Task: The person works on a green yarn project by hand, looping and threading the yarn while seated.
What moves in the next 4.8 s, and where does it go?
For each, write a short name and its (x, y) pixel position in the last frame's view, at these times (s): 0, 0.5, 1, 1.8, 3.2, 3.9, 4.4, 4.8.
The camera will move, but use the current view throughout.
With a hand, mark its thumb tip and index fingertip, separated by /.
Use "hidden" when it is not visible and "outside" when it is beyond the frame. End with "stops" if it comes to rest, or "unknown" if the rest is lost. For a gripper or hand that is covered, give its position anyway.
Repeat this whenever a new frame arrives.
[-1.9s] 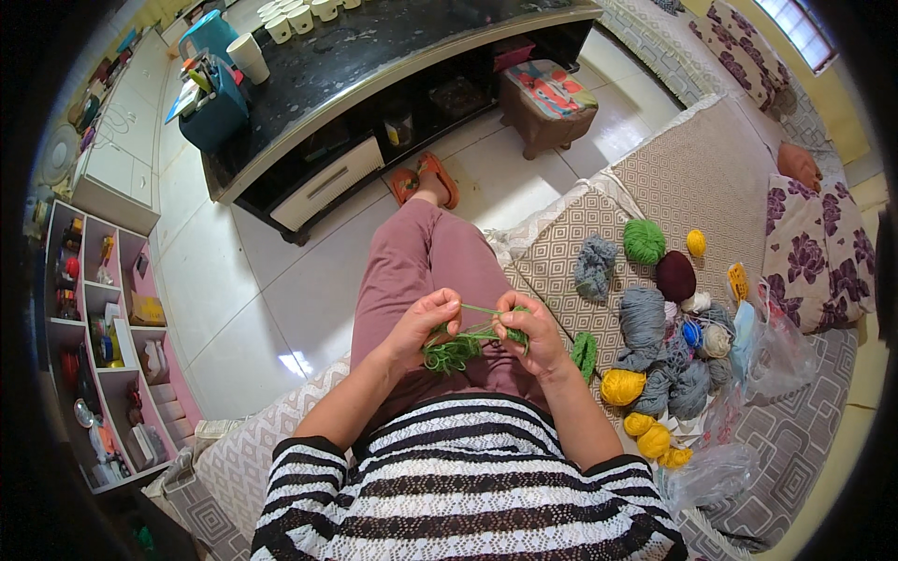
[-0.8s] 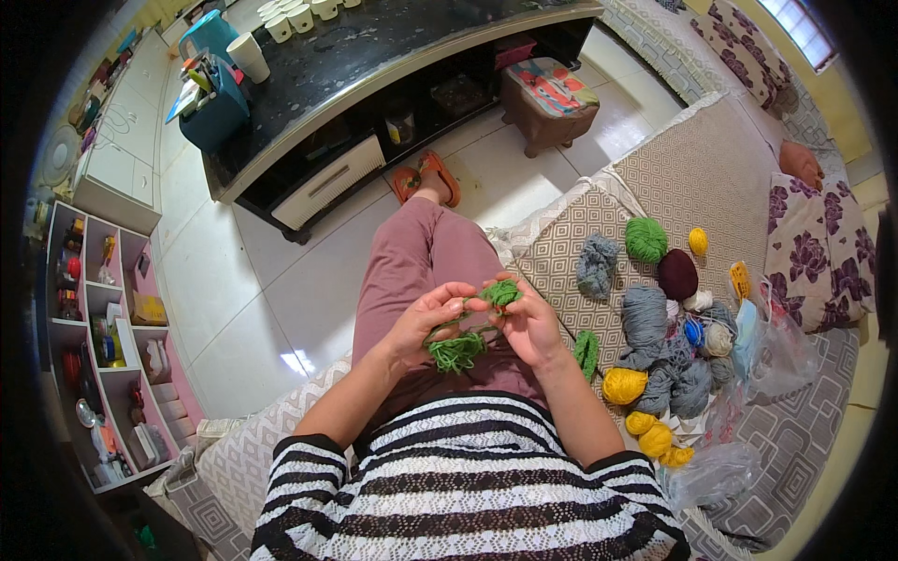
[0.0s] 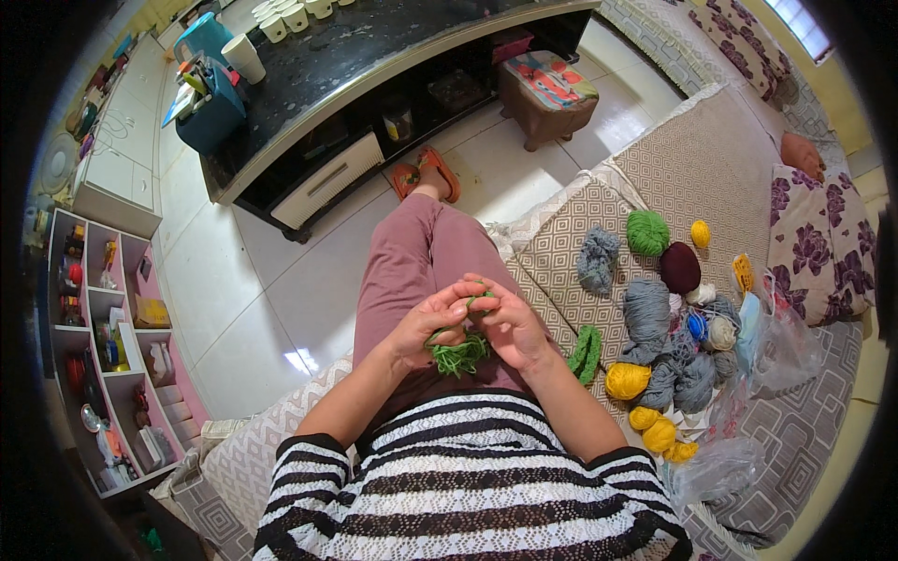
tangled green yarn with attached crocheted piece: (462, 349) (461, 342) (462, 337) (466, 330) (476, 307) (476, 311) (484, 319) (480, 321)
left hand: (462, 309)/(479, 290) (448, 303)/(464, 279) (464, 324)/(469, 308) (459, 304)/(459, 302) (476, 338)/(468, 288) (470, 340)/(468, 284) (472, 347)/(468, 283) (474, 357)/(470, 282)
right hand: (485, 307)/(473, 280) (501, 306)/(487, 287) (507, 306)/(493, 283) (500, 306)/(489, 288) (486, 302)/(479, 289) (471, 315)/(462, 294) (512, 312)/(502, 292) (512, 295)/(507, 287)

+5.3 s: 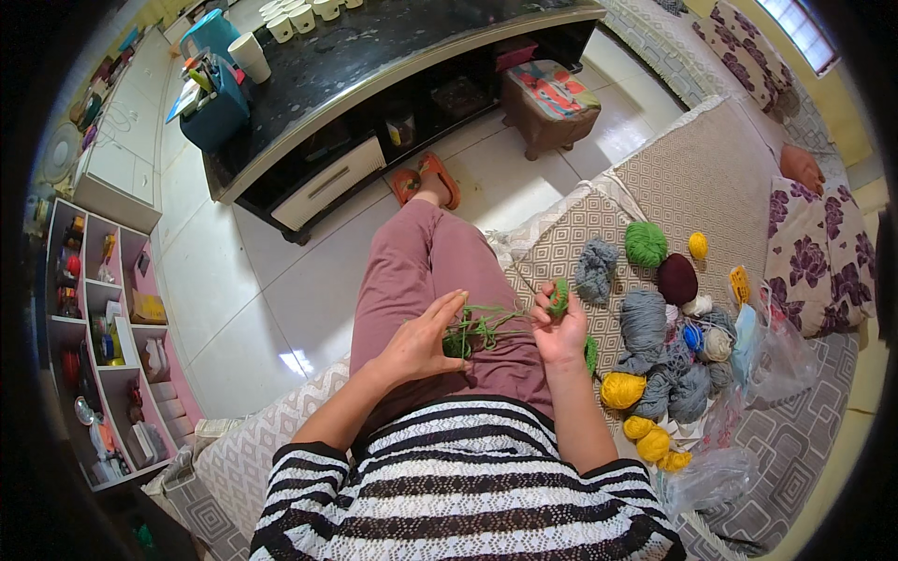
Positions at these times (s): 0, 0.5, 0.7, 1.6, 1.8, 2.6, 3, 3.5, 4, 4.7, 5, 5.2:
tangled green yarn with attached crocheted piece: (473, 332) (473, 335) (458, 338) (449, 348) (448, 348) (473, 335) (484, 335) (477, 344) (476, 343) (481, 344) stops
left hand: (463, 364)/(464, 293) (461, 334)/(465, 327) (437, 324)/(441, 337) (397, 330)/(414, 323) (402, 329)/(416, 320) (468, 342)/(472, 314) (473, 345)/(472, 337) (462, 325)/(465, 329) (464, 322)/(467, 328) (470, 326)/(472, 333) (480, 342)/(477, 343) (483, 349)/(477, 348)
right hand: (569, 285)/(559, 279) (611, 278)/(602, 280) (591, 286)/(587, 289) (550, 323)/(551, 314) (519, 339)/(517, 329) (500, 352)/(499, 343) (506, 344)/(504, 336) (507, 343)/(509, 341) (498, 343)/(501, 331) (487, 338)/(486, 335) (492, 334)/(490, 335) (496, 333)/(495, 332)

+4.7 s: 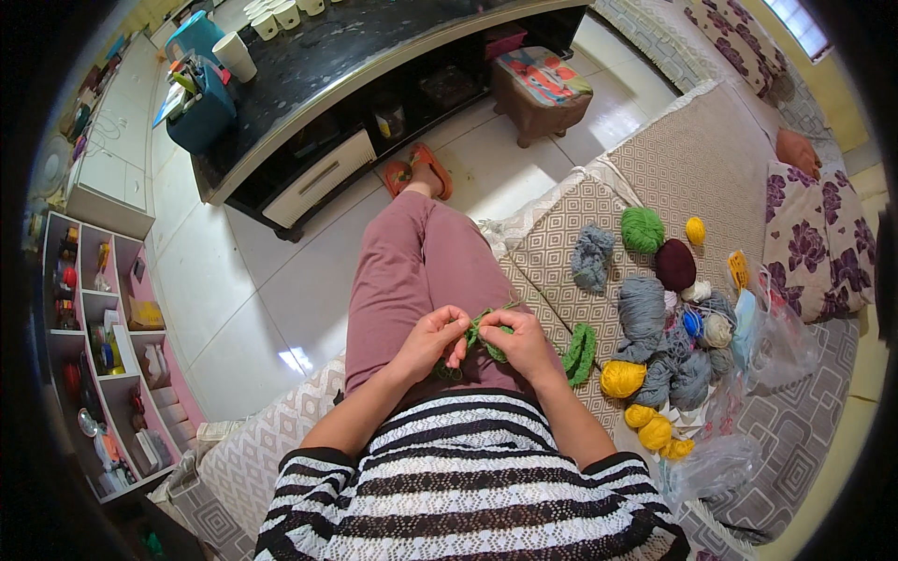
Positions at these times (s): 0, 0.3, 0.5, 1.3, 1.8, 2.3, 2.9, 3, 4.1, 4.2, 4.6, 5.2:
left hand: (465, 319)/(468, 326) (476, 334)/(473, 336) (479, 342)/(473, 340) (471, 327)/(470, 328) (462, 326)/(463, 328) stops

